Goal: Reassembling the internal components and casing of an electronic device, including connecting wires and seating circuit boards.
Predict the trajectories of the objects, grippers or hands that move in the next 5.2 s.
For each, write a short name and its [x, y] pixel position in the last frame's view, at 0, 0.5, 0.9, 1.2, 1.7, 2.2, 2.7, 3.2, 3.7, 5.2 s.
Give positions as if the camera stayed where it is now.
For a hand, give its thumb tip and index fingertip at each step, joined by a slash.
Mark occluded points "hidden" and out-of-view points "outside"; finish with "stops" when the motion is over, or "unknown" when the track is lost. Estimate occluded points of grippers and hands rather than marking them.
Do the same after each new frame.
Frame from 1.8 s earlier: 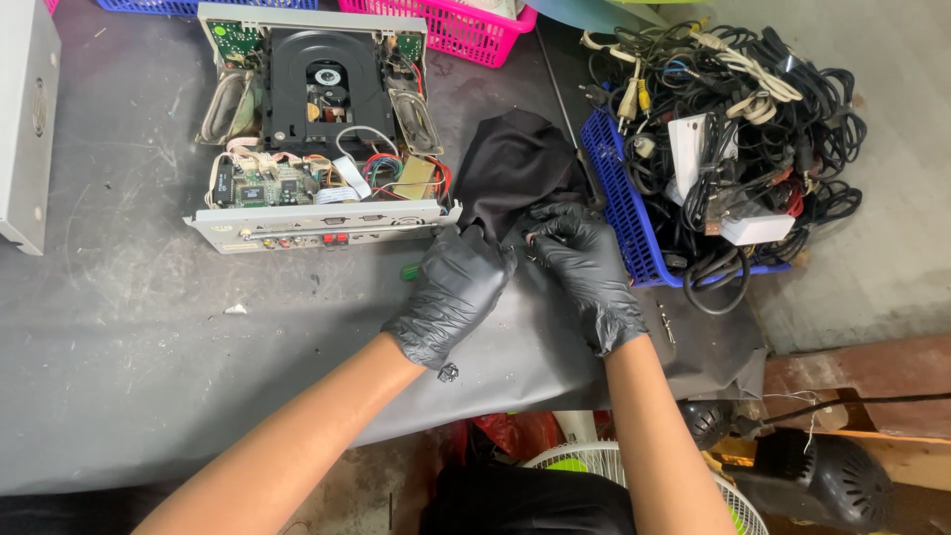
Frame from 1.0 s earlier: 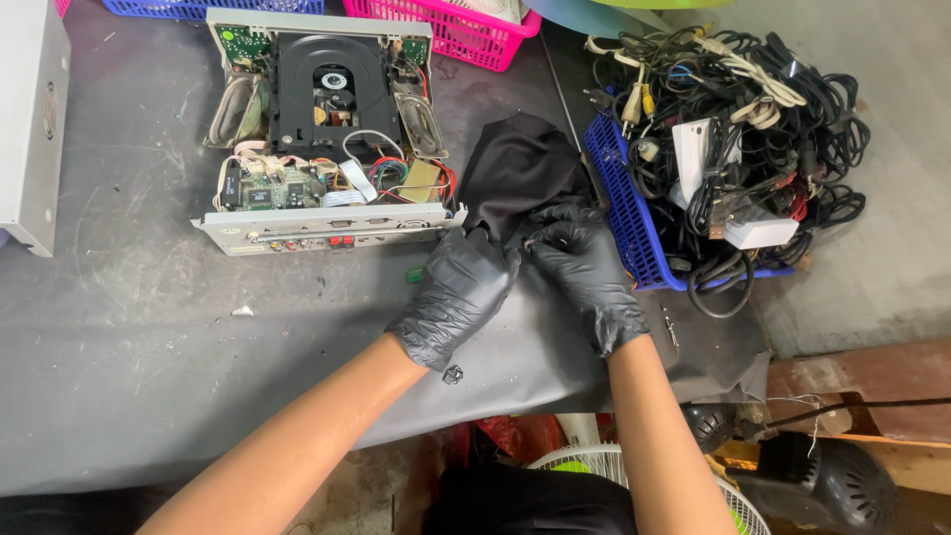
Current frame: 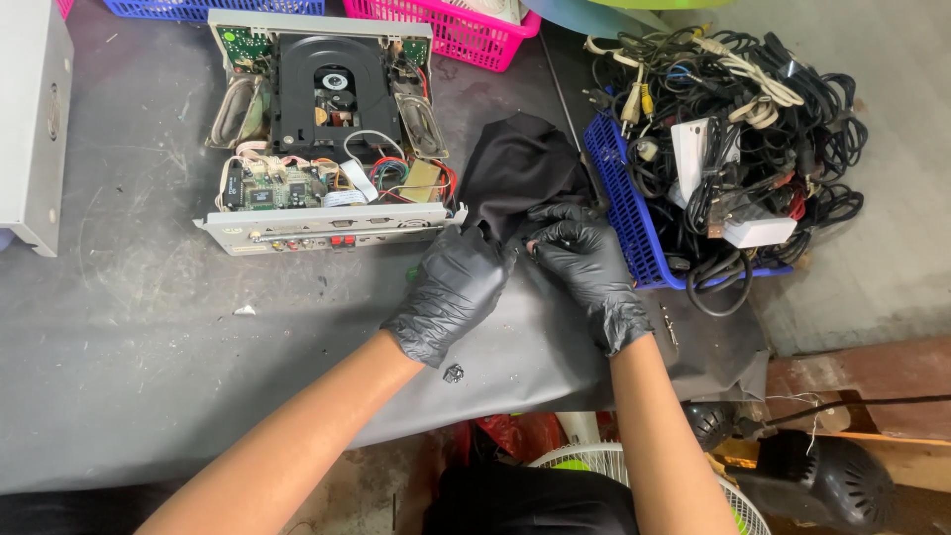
small metal screw: [528, 242] [465, 220] [343, 214] [259, 226] hidden hidden hidden hidden hidden hidden
left hand: [489, 262]/[493, 255] [447, 271]/[433, 260] [329, 235]/[317, 207] [235, 267]/[226, 206] [229, 245]/[248, 210] [227, 243]/[247, 214] [248, 253]/[250, 216] [253, 262]/[263, 210] [250, 238]/[245, 213] [230, 231]/[247, 205]
right hand: [521, 239]/[528, 234] [460, 229]/[474, 225] [349, 221]/[360, 218] [254, 222]/[264, 212] [237, 236]/[244, 228] [246, 222]/[243, 209] [193, 231]/[189, 220] [212, 237]/[200, 223] [225, 227]/[229, 210] [236, 249]/[239, 241]

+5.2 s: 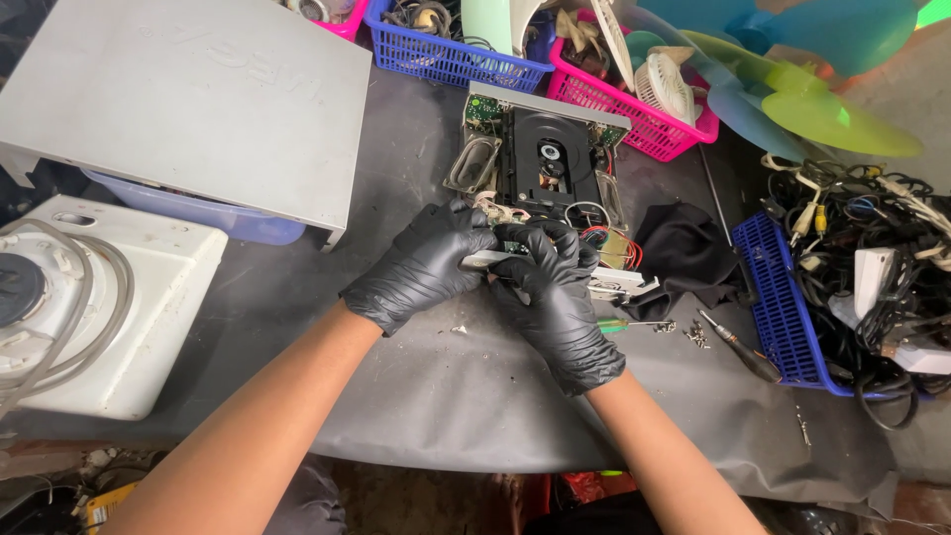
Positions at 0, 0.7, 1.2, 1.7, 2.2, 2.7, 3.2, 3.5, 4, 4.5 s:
left hand: [478, 267]/[495, 249] [485, 269]/[502, 250] [495, 272]/[505, 249] [490, 272]/[499, 254] [491, 274]/[492, 255] [491, 271]/[500, 256] [520, 283]/[500, 212] [546, 308]/[555, 233] [648, 331]/[659, 289] [720, 388]/[743, 328]
right hand: [488, 284]/[490, 277] [487, 290]/[481, 279] [499, 282]/[490, 267] [484, 291]/[476, 263] [499, 287]/[485, 263] [502, 287]/[487, 271] [529, 279]/[512, 260] [574, 289]/[565, 265] [702, 314]/[705, 287] [743, 359]/[738, 338]

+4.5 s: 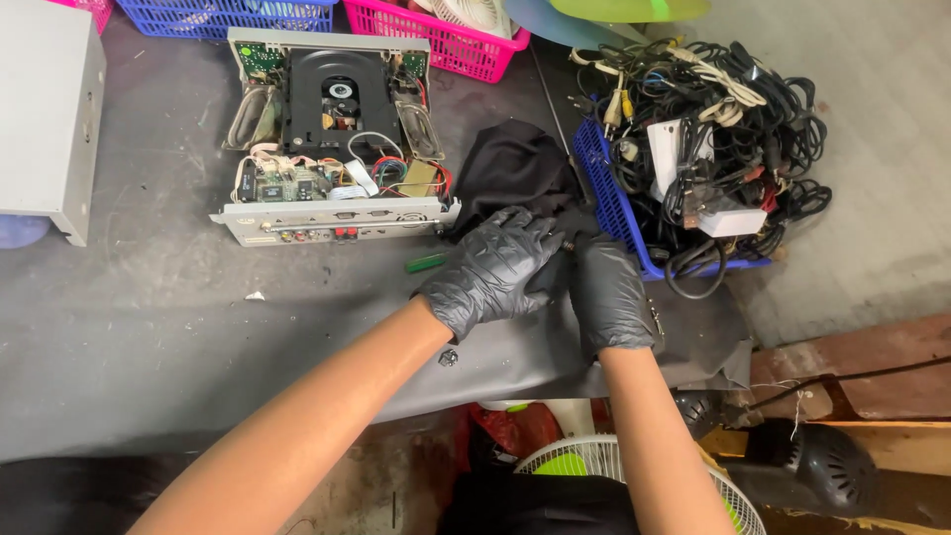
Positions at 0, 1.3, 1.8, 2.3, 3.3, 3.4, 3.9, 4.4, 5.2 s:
pliers with black and orange handles: hidden [364, 172] [313, 192] [304, 192] [277, 186] [278, 182] [274, 177] [260, 178] [272, 181]
left hand: [550, 298]/[564, 232] [268, 241]/[236, 168] [247, 245]/[234, 209] [256, 238]/[239, 206] [280, 232]/[256, 202] [285, 231]/[257, 202] [282, 230]/[256, 197] [216, 172]/[218, 195] [229, 174]/[224, 181]
right hand: [584, 265]/[581, 246] [333, 155]/[353, 122] [251, 182]/[264, 124] [241, 187]/[243, 129] [208, 176]/[167, 122] [208, 187]/[179, 106] [214, 182]/[173, 98] [224, 185]/[155, 87] [251, 193]/[158, 106]

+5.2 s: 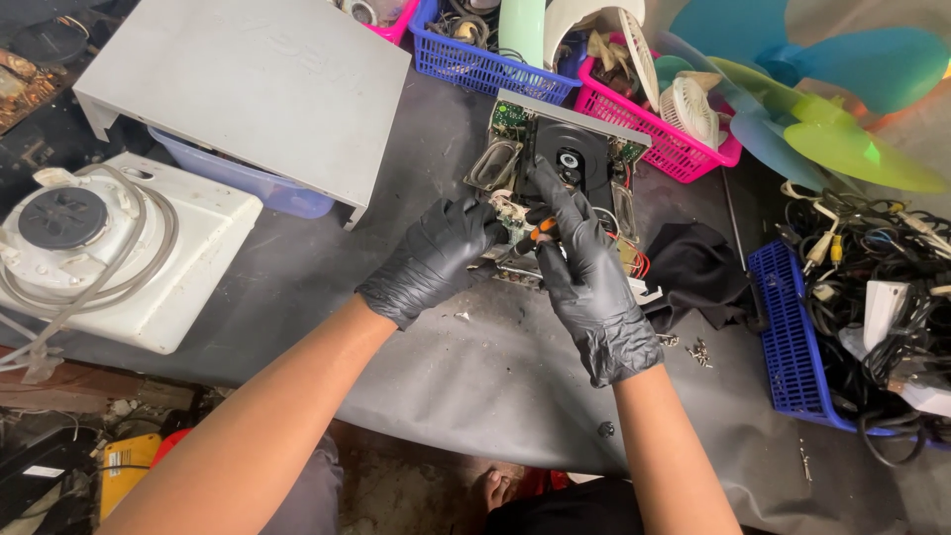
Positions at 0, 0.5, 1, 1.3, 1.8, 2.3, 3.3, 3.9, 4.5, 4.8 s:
pliers with black and orange handles: [538, 232] [535, 235] [540, 235] [538, 237] [531, 232] [530, 230] [516, 237] [521, 239] [522, 249] [528, 240]
left hand: [481, 208]/[470, 211] [467, 207]/[466, 216] [476, 258]/[474, 225] [481, 262]/[473, 224] [482, 259]/[476, 224] [488, 273]/[479, 235] [490, 268]/[481, 234] [500, 270]/[489, 234] stops
right hand: [558, 249]/[533, 170] [537, 244]/[533, 175] [517, 231]/[523, 184] [522, 237]/[525, 185] [516, 232]/[527, 172] [524, 248]/[523, 201] [509, 236]/[501, 231] [521, 248]/[510, 238] [523, 255]/[516, 248] [534, 248]/[532, 243]

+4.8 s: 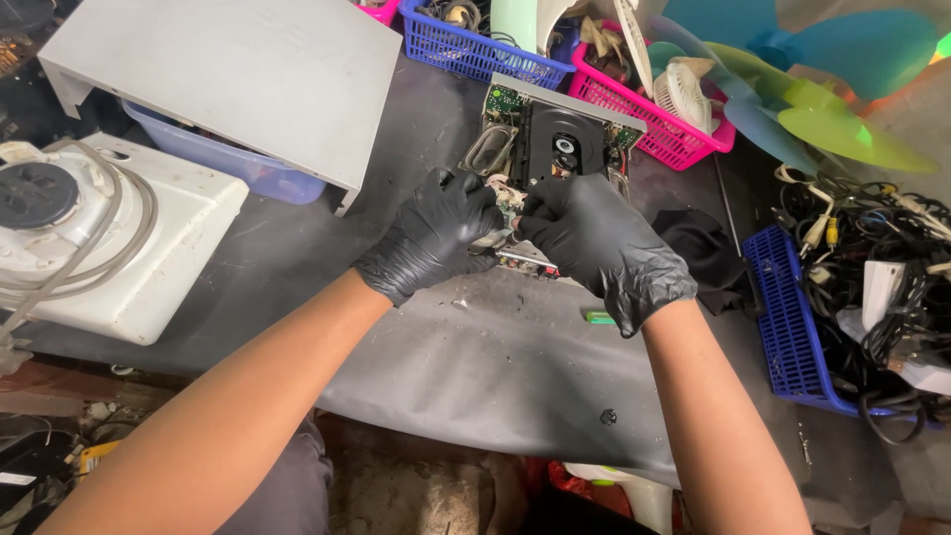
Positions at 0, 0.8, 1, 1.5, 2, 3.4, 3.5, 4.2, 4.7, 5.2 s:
left hand: [499, 256]/[484, 220] [488, 249]/[473, 219] [499, 257]/[482, 223] [492, 261]/[487, 220] [486, 231]/[463, 211] [514, 271]/[486, 226] [484, 261]/[478, 221] [518, 240]/[489, 208] [509, 248]/[483, 214] [512, 258]/[487, 221]
right hand: [530, 230]/[527, 225] [517, 220]/[514, 222] [531, 244]/[533, 240] [532, 227]/[526, 229] [523, 243]/[511, 236] [542, 234]/[533, 212] [535, 235]/[519, 220] [521, 235]/[524, 224] [521, 242]/[512, 237] [521, 225]/[516, 218]

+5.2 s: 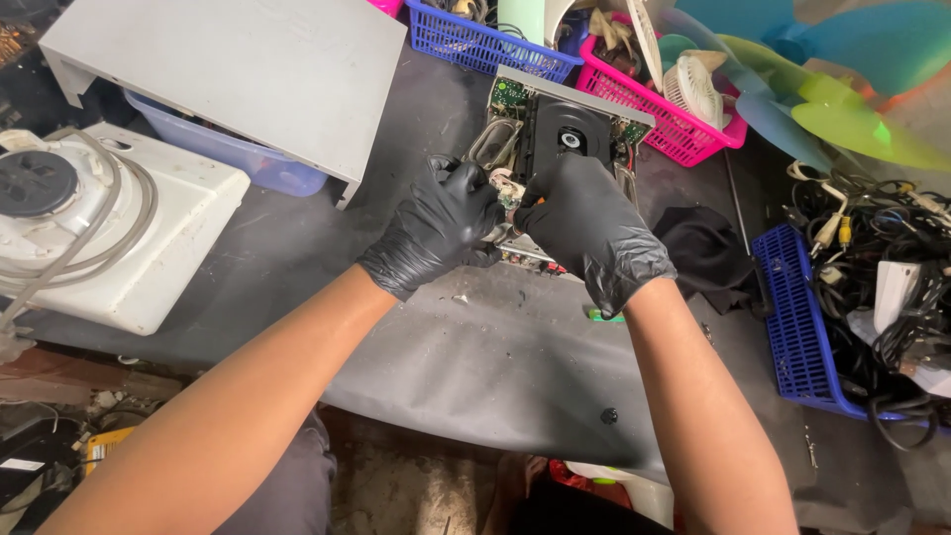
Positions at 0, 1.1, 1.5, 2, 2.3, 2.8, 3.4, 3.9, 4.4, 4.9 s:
pliers with black and orange handles: [528, 211] [527, 209] [575, 193] [566, 208] [509, 174] [520, 217] [529, 224] [525, 235] stops
left hand: [515, 251]/[490, 213] [502, 255]/[483, 216] [507, 254]/[491, 212] [503, 206]/[503, 192] [469, 181]/[455, 172] [490, 249]/[487, 206] [496, 255]/[489, 217] [494, 251]/[490, 211] [501, 251]/[489, 209] [502, 250]/[493, 211]
right hand: [523, 218]/[519, 210] [511, 220]/[517, 212] [557, 206]/[557, 192] [537, 213]/[538, 188] [537, 243]/[538, 181] [522, 261]/[517, 200] [547, 250]/[532, 209] [570, 250]/[569, 237] [570, 252]/[579, 250] [575, 250]/[596, 246]

